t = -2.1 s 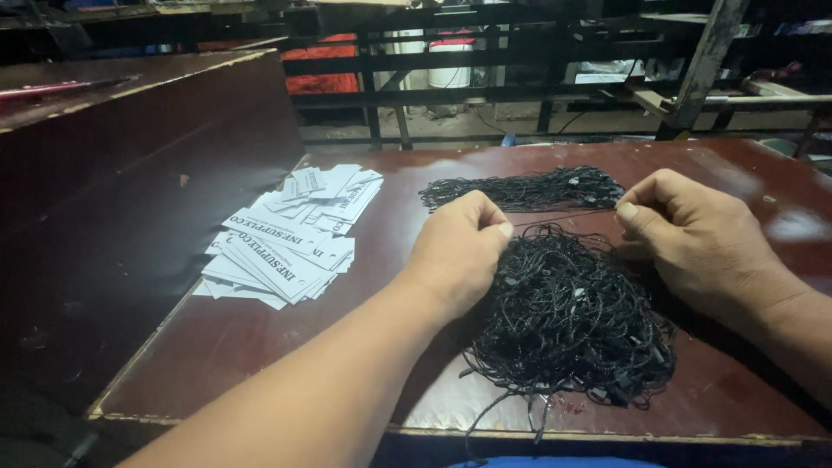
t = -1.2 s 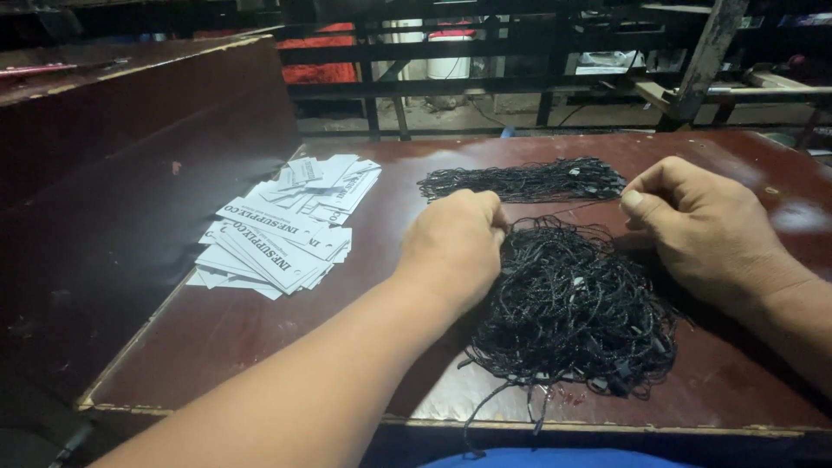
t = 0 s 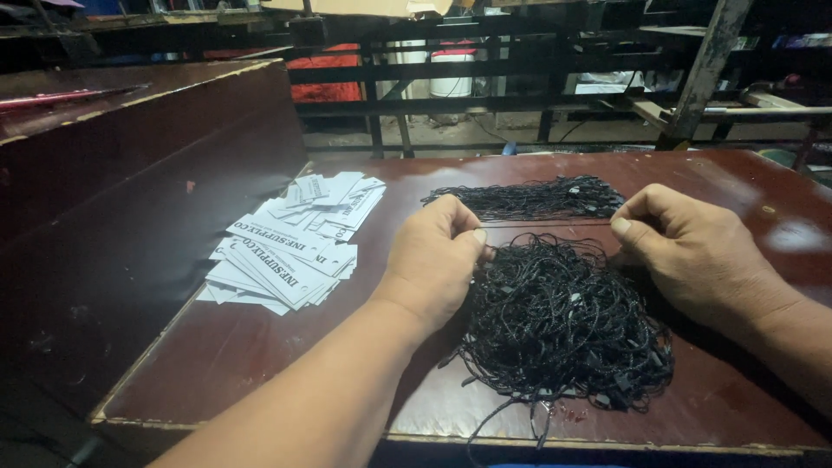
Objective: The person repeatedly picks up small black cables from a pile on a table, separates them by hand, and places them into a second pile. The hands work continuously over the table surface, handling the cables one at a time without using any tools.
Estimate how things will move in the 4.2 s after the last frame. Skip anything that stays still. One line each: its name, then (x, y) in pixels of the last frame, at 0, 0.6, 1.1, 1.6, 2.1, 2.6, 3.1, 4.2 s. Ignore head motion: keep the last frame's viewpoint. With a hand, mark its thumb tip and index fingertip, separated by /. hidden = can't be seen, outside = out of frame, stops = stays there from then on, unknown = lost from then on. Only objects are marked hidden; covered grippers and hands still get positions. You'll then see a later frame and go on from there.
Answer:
left hand: (473, 239)/(480, 242) (473, 236)/(469, 236) (473, 234)/(471, 236) (482, 217)/(473, 220) (460, 189)/(456, 211) (444, 221)/(439, 232) (410, 235)/(429, 222) (482, 221)/(450, 226)
right hand: (619, 226)/(615, 236) (607, 235)/(607, 253) (610, 230)/(611, 245) (620, 223)/(618, 233) (647, 216)/(641, 228) (614, 220)/(624, 227) (639, 240)/(628, 228) (608, 242)/(603, 231)

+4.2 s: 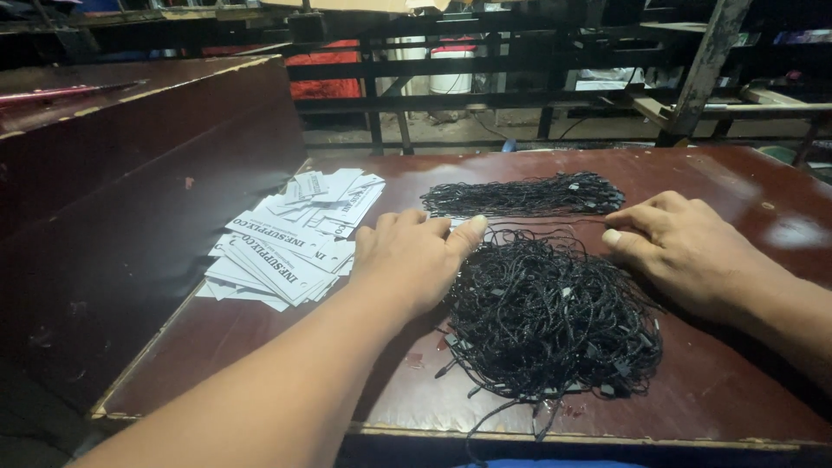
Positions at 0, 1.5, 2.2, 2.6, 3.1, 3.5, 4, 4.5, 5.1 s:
thin black cable: hidden hidden (543, 233) (565, 238) (570, 237) (559, 216) (606, 236) (552, 219) (550, 237)
left hand: (482, 217)/(450, 222) (499, 245)/(476, 253) (483, 217)/(479, 220) (563, 235)/(558, 208) (573, 248)/(568, 252) (521, 213)/(528, 230) (595, 241)/(589, 251) (492, 227)/(486, 244) (495, 223)/(497, 239)
right hand: (608, 238)/(603, 227) (586, 257)/(598, 262) (582, 226)/(586, 227) (567, 254)/(569, 233) (583, 225)/(579, 247) (598, 208)/(598, 224) (616, 215)/(649, 215) (615, 220)/(614, 214) (599, 222)/(603, 230)

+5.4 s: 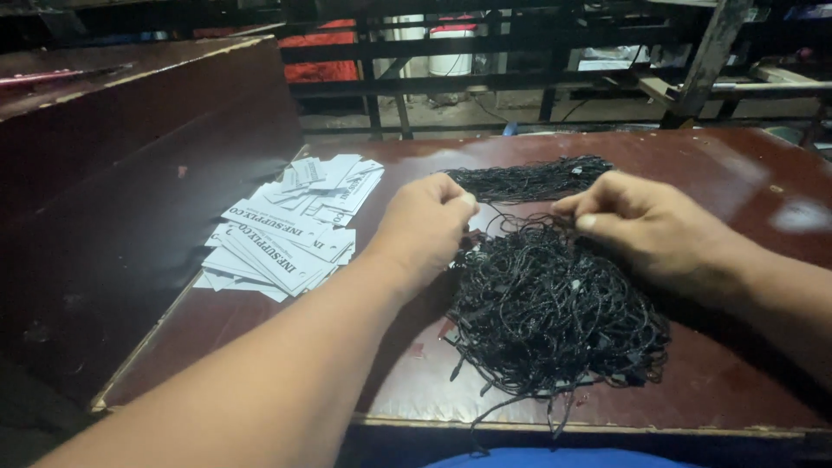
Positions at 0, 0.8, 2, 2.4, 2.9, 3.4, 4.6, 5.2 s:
thin black cable: (517, 220) (533, 206) (528, 216) (535, 216) (534, 218) (534, 209) (533, 202) hidden
left hand: (471, 202)/(467, 219) (437, 208)/(446, 218) (416, 213)/(429, 205) (400, 233)/(420, 218) (465, 221)/(437, 237) (481, 207)/(444, 221) (482, 203)/(439, 187) (521, 251)/(509, 242)
right hand: (583, 225)/(579, 231) (625, 204)/(617, 206) (619, 216)/(616, 217) (636, 218)/(631, 211) (624, 230)/(616, 224) (620, 219)/(623, 206) (609, 214)/(619, 187) (592, 254)/(578, 253)

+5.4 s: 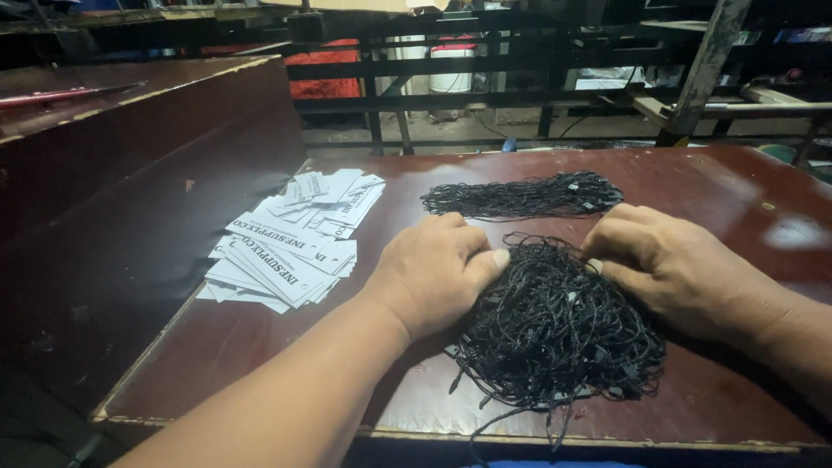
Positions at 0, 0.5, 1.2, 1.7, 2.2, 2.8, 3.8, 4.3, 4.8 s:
thin black cable: hidden hidden (586, 244) (593, 242) (606, 241) (609, 213) (587, 217) (598, 247) (591, 220)
left hand: (505, 251)/(483, 269) (498, 256)/(493, 253) (499, 253)/(486, 259) (497, 252)/(486, 260) (602, 236)/(585, 190) (597, 213)/(590, 220) (553, 183)/(566, 201) (617, 276)/(611, 280) (600, 240)/(578, 210)
right hand: (587, 266)/(590, 271) (587, 263)/(591, 265) (616, 235)/(612, 233) (622, 235)/(624, 230) (623, 245)/(605, 222) (643, 206)/(628, 207) (634, 218)/(626, 211) (604, 236)/(609, 230) (624, 225)/(614, 221)

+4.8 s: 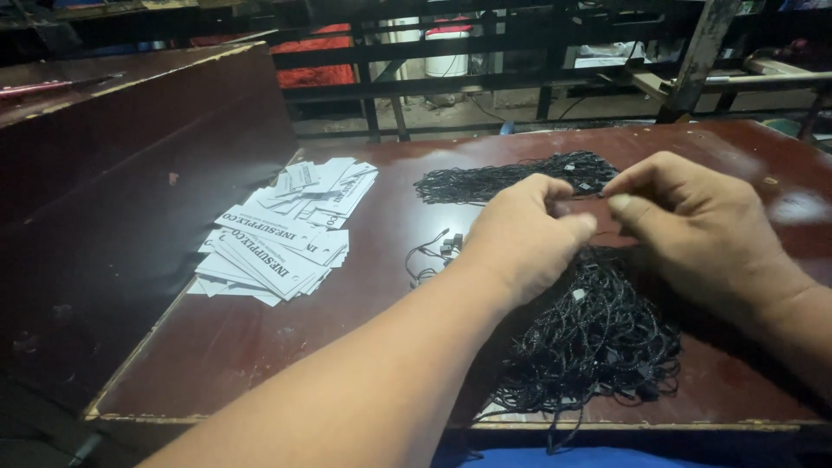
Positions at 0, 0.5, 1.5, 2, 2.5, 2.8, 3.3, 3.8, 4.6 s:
thin black cable: (585, 200) (593, 224) (559, 197) (546, 203) (577, 236) (579, 217) (559, 221) (562, 222) (571, 226)
left hand: (593, 220)/(572, 190) (590, 216)/(582, 241) (473, 197)/(494, 189) (460, 202)/(459, 219) (502, 206)/(512, 215) (523, 201)/(527, 214) (457, 178)/(467, 192) (420, 153)/(419, 168) (539, 226)/(536, 235)
right hand: (619, 204)/(609, 200) (621, 190)/(620, 198) (630, 200)/(628, 188) (624, 189)/(635, 196) (630, 209)/(636, 198) (636, 209)/(632, 198) (635, 204)/(631, 197) (634, 187)/(631, 186) (614, 198)/(617, 210)

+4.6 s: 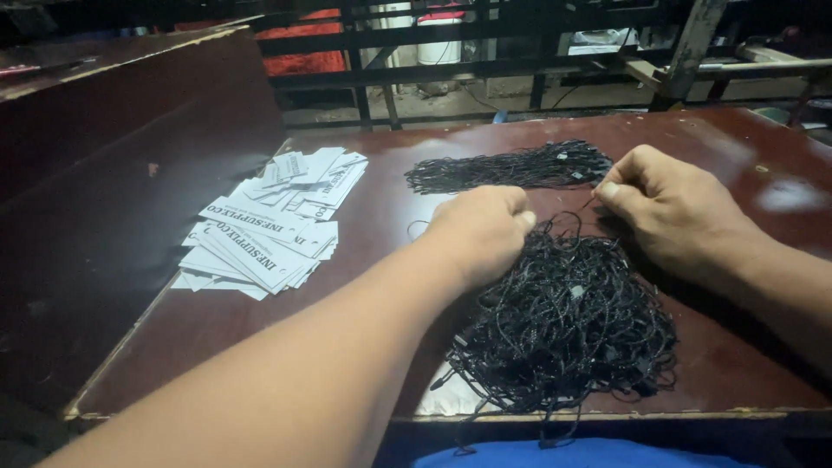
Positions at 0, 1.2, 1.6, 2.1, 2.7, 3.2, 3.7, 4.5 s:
thin black cable: (562, 214) (521, 210) (521, 206) (523, 208) (523, 207) (537, 207) (538, 209) (528, 201)
left hand: (529, 214)/(526, 224) (417, 202)/(416, 211) (435, 215)/(427, 225) (436, 213)/(431, 221) (431, 206)/(430, 235) (468, 223)/(468, 219) (471, 207)/(462, 203) (467, 182)/(429, 210)
right hand: (604, 185)/(607, 198) (605, 196)/(610, 207) (613, 216)/(599, 197) (622, 213)/(602, 202) (615, 212)/(600, 212) (618, 211)/(617, 216) (618, 214)/(619, 215) (612, 201)/(611, 201)

